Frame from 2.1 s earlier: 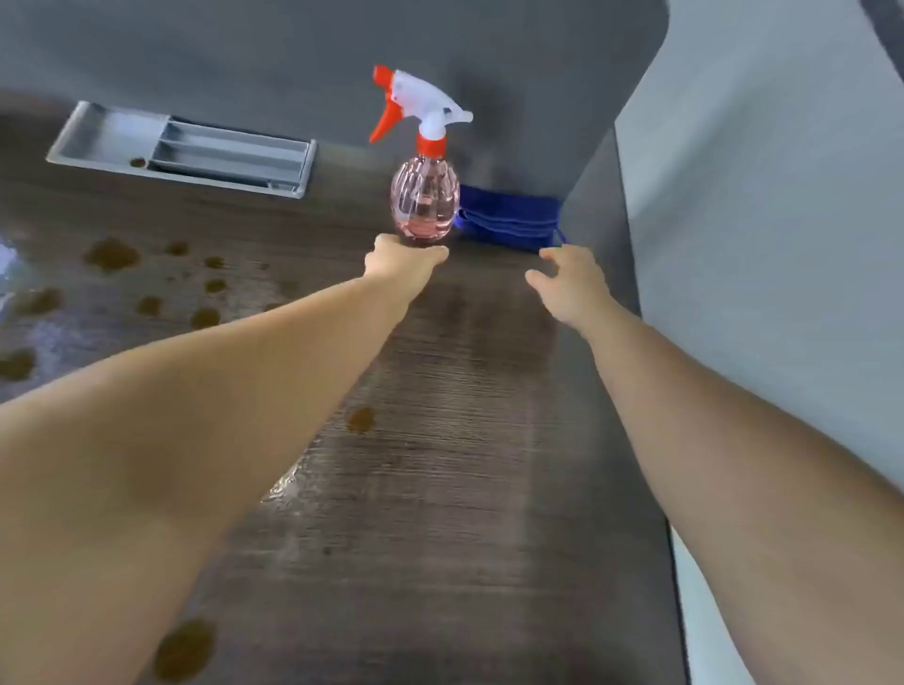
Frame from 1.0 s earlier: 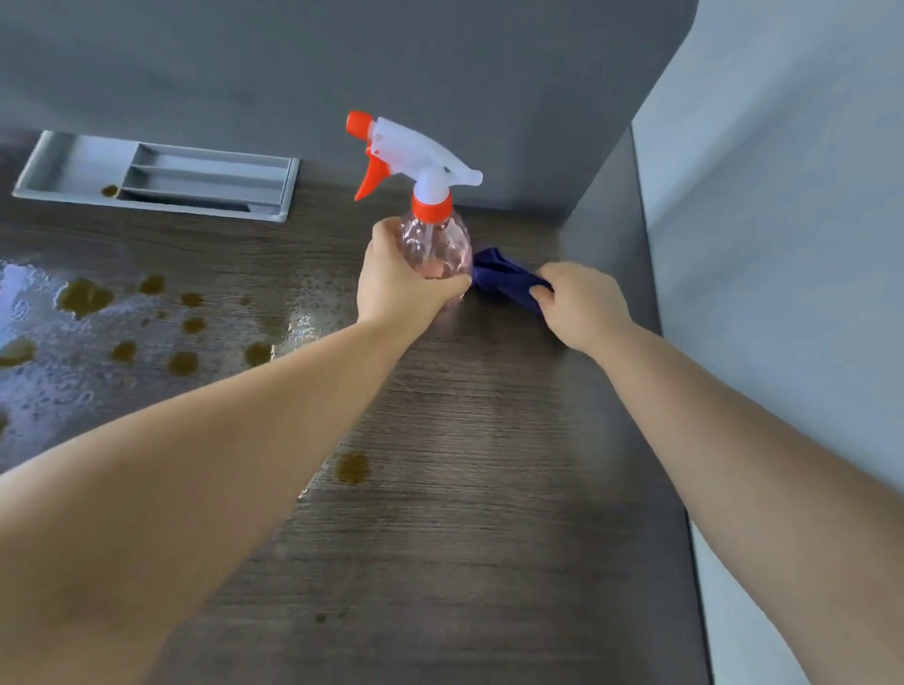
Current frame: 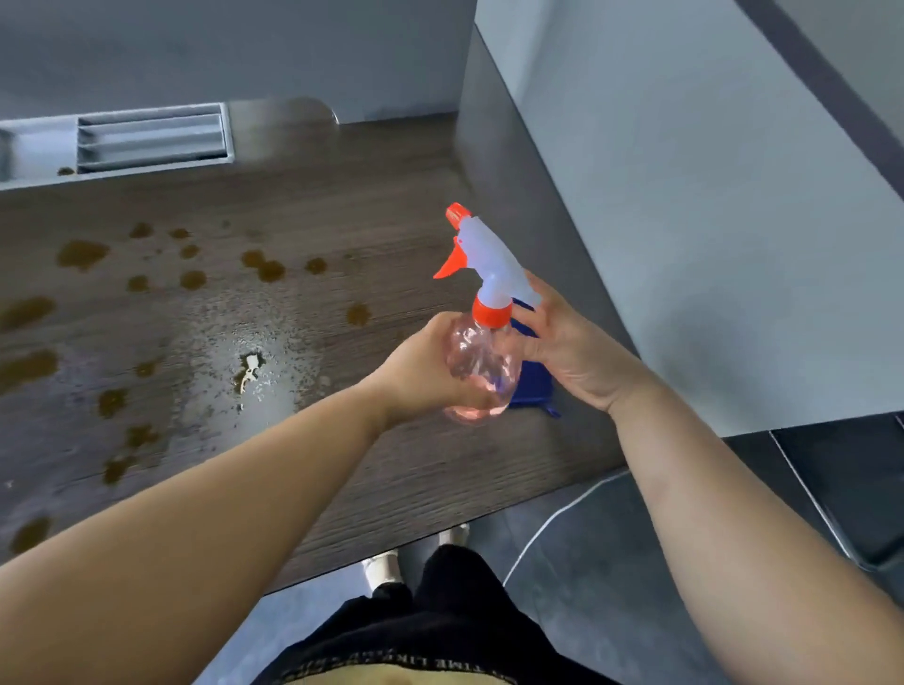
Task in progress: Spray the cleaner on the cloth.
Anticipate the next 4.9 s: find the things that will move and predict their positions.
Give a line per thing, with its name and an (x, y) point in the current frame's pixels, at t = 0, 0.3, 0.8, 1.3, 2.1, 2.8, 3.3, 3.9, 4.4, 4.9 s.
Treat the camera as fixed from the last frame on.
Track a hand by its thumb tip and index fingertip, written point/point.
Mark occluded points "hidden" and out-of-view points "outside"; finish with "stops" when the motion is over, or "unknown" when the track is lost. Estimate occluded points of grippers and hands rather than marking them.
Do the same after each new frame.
pink spray bottle with orange trigger: (489, 325) (567, 360) (603, 445) (616, 457) (621, 432) (618, 463) (613, 452) (634, 472) (588, 418) (621, 457)
left hand: (500, 406)/(482, 336) (571, 437)/(569, 361) (499, 432)/(494, 359) (488, 430)/(497, 360) (485, 429)/(499, 361) (486, 431)/(497, 363) (487, 430)/(498, 364) (487, 431)/(498, 365) (488, 430)/(498, 364) (491, 425)/(495, 365)
right hand: (489, 334)/(492, 277) (534, 306)/(523, 271) (534, 373)/(524, 341) (529, 389)/(521, 360) (542, 364)/(540, 338) (537, 393)/(537, 386) (539, 378)/(540, 379) (553, 402)/(564, 408) (519, 350)/(512, 321) (538, 394)/(532, 377)

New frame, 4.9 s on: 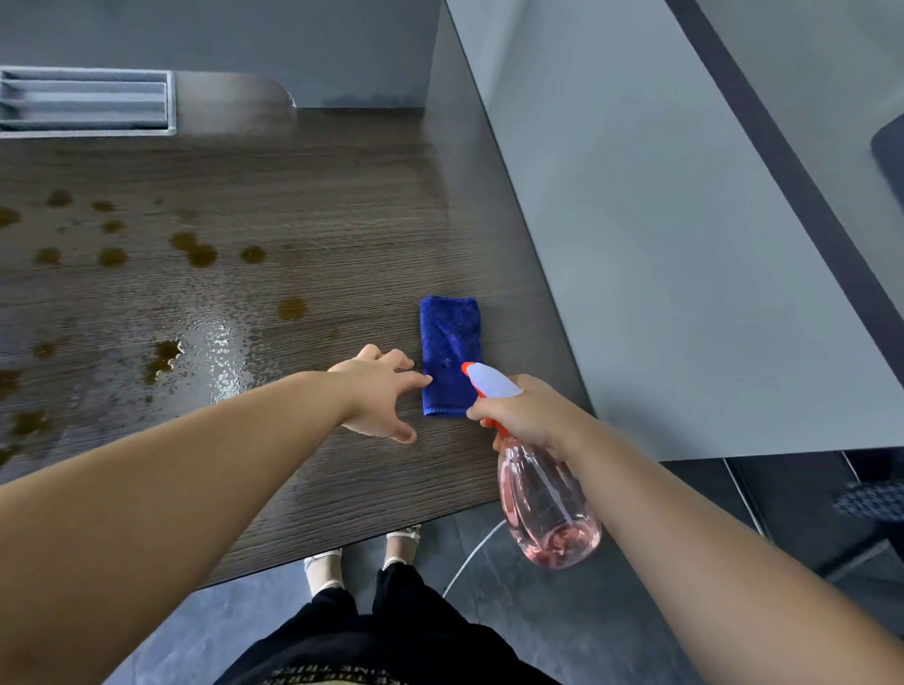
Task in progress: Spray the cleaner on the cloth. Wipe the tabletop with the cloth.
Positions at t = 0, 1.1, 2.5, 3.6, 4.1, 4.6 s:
pink spray bottle with orange trigger: (540, 477) (519, 229) (533, 231) stops
blue folded cloth: (451, 354) (451, 354) (377, 392) (387, 359) (372, 344) (348, 306)
left hand: (418, 434)/(432, 372) (400, 361)/(398, 294) (262, 405)/(245, 359) (290, 414)/(253, 343) (288, 412)/(252, 334) (272, 399)/(250, 333)
right hand: (465, 407)/(464, 388) (505, 229)/(551, 203) (362, 405)/(357, 345) (381, 374)/(372, 340) (365, 354)/(357, 318) (333, 310)/(336, 271)

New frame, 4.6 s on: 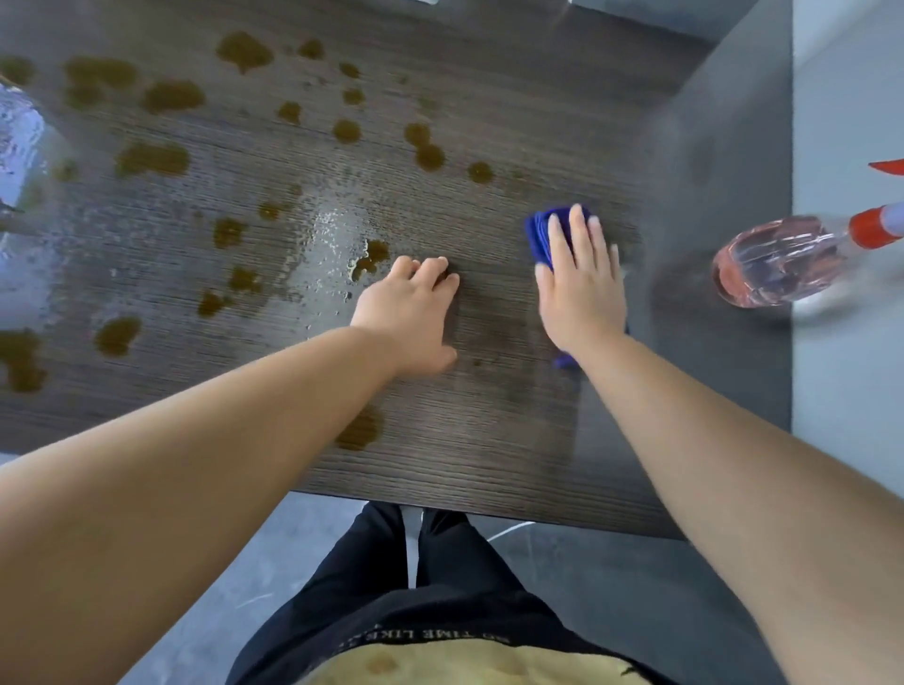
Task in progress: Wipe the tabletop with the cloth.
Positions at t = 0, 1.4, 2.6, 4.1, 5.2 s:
blue folded cloth: (562, 266) (427, 390) (418, 378) (307, 435) (423, 366)
left hand: (462, 340)/(458, 260) (329, 469)/(296, 377) (295, 464)/(253, 379) (215, 482)/(191, 387) (226, 467)/(194, 390)
right hand: (542, 263)/(559, 219) (397, 392)/(414, 340) (392, 381)/(406, 326) (298, 463)/(277, 422) (397, 362)/(407, 313)

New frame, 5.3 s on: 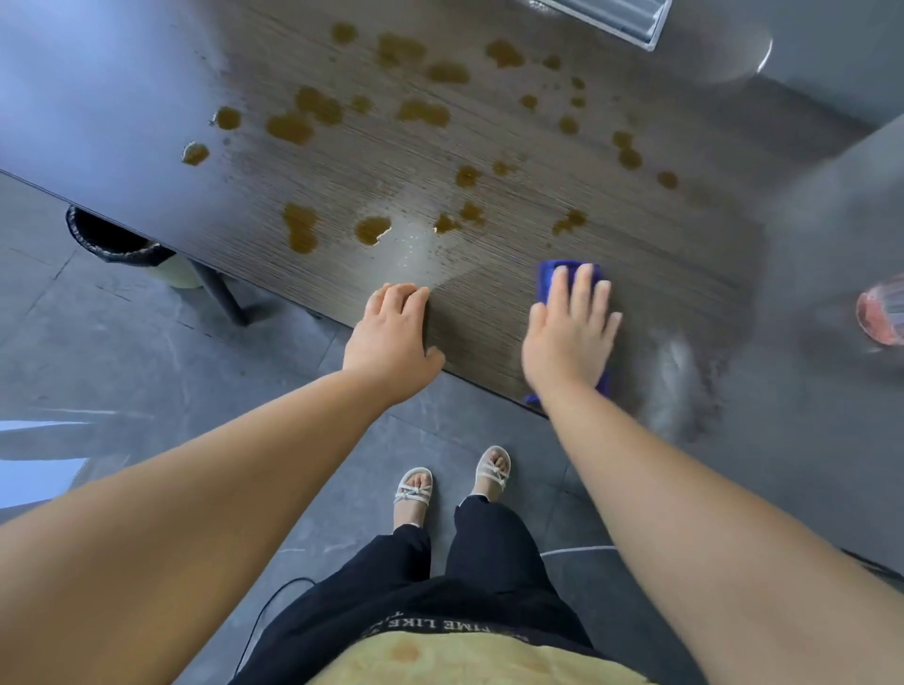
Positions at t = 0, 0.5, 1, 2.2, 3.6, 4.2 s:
blue folded cloth: (568, 314) (602, 287) (576, 248) (662, 279) (723, 206) (672, 237)
left hand: (442, 342)/(430, 282) (528, 320)/(514, 272) (535, 330)/(514, 275) (582, 295)/(572, 238) (625, 290)/(613, 214) (623, 291)/(609, 217)
right hand: (539, 304)/(562, 268) (573, 276)/(593, 238) (551, 251)/(554, 214) (646, 278)/(639, 246) (704, 203)/(713, 169) (649, 240)/(650, 205)

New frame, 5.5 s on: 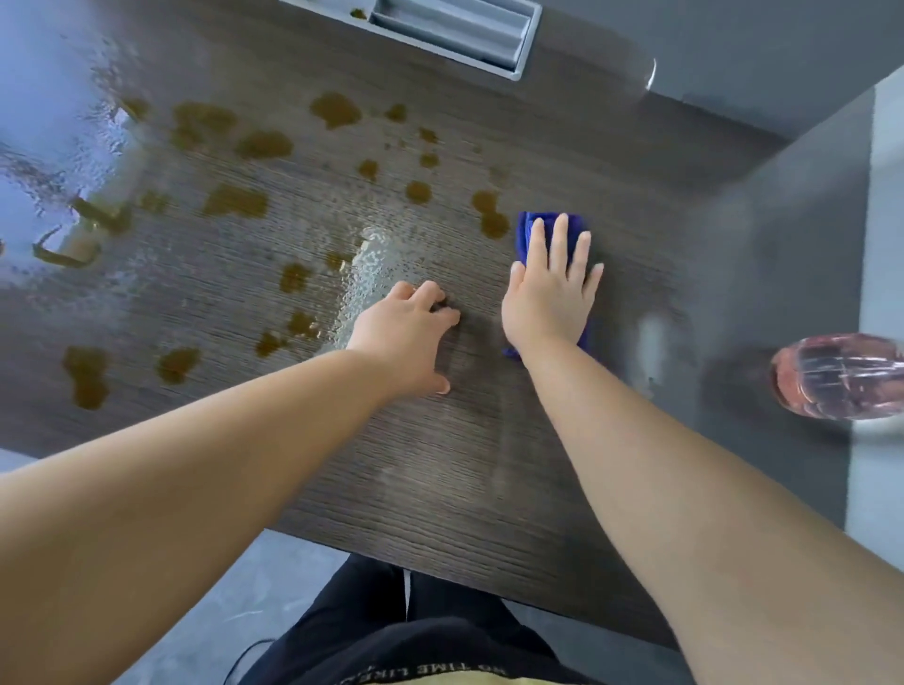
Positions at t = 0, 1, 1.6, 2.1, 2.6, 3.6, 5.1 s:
blue folded cloth: (548, 266) (527, 243) (505, 261) (518, 282) (542, 291) (473, 343) (366, 381)
left hand: (458, 381)/(462, 301) (441, 335)/(417, 250) (441, 331)/(419, 251) (442, 330)/(419, 249) (439, 331)/(419, 251) (358, 436)/(329, 382) (248, 489)/(242, 402)
right hand: (520, 263)/(541, 219) (497, 249)/(508, 205) (486, 285)/(476, 245) (505, 303)/(489, 266) (529, 313)/(513, 275) (460, 365)/(441, 326) (344, 399)/(339, 350)

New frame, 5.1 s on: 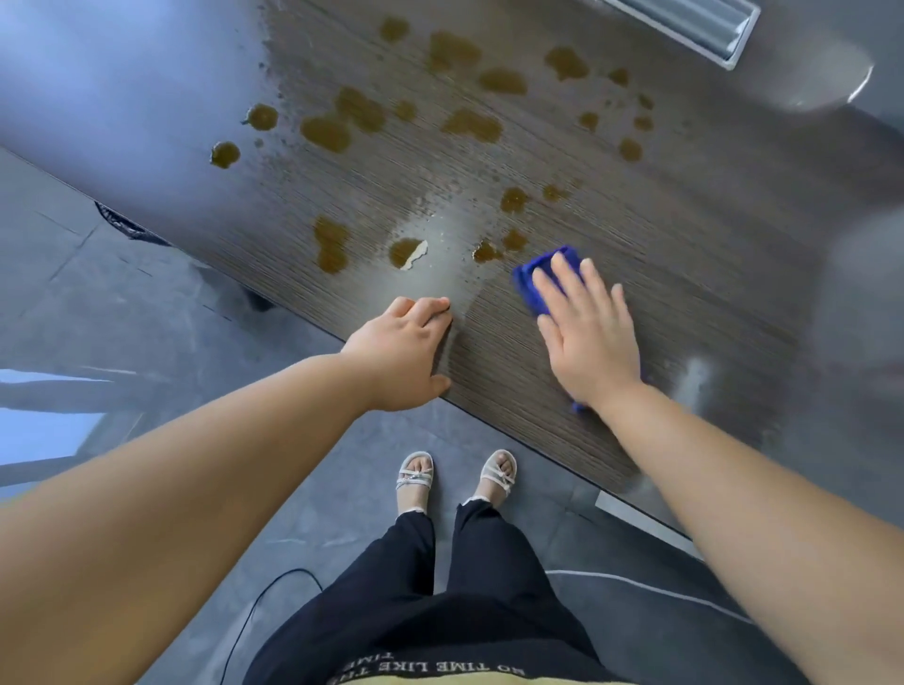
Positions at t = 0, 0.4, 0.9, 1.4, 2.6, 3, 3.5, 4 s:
blue folded cloth: (562, 305) (544, 357) (552, 314) (539, 320) (576, 203) (564, 222) (539, 230) (481, 239)
left hand: (458, 371)/(457, 297) (462, 379)/(456, 304) (435, 378)/(434, 292) (445, 365)/(431, 299) (441, 366)/(427, 308) (480, 364)/(429, 292) (433, 331)/(396, 271) (356, 310)/(279, 231)
right hand: (541, 317)/(538, 274) (532, 374)/(516, 332) (538, 325)/(527, 287) (530, 337)/(511, 300) (549, 198)/(571, 158) (541, 230)/(534, 193) (517, 239)/(505, 202) (455, 241)/(455, 200)

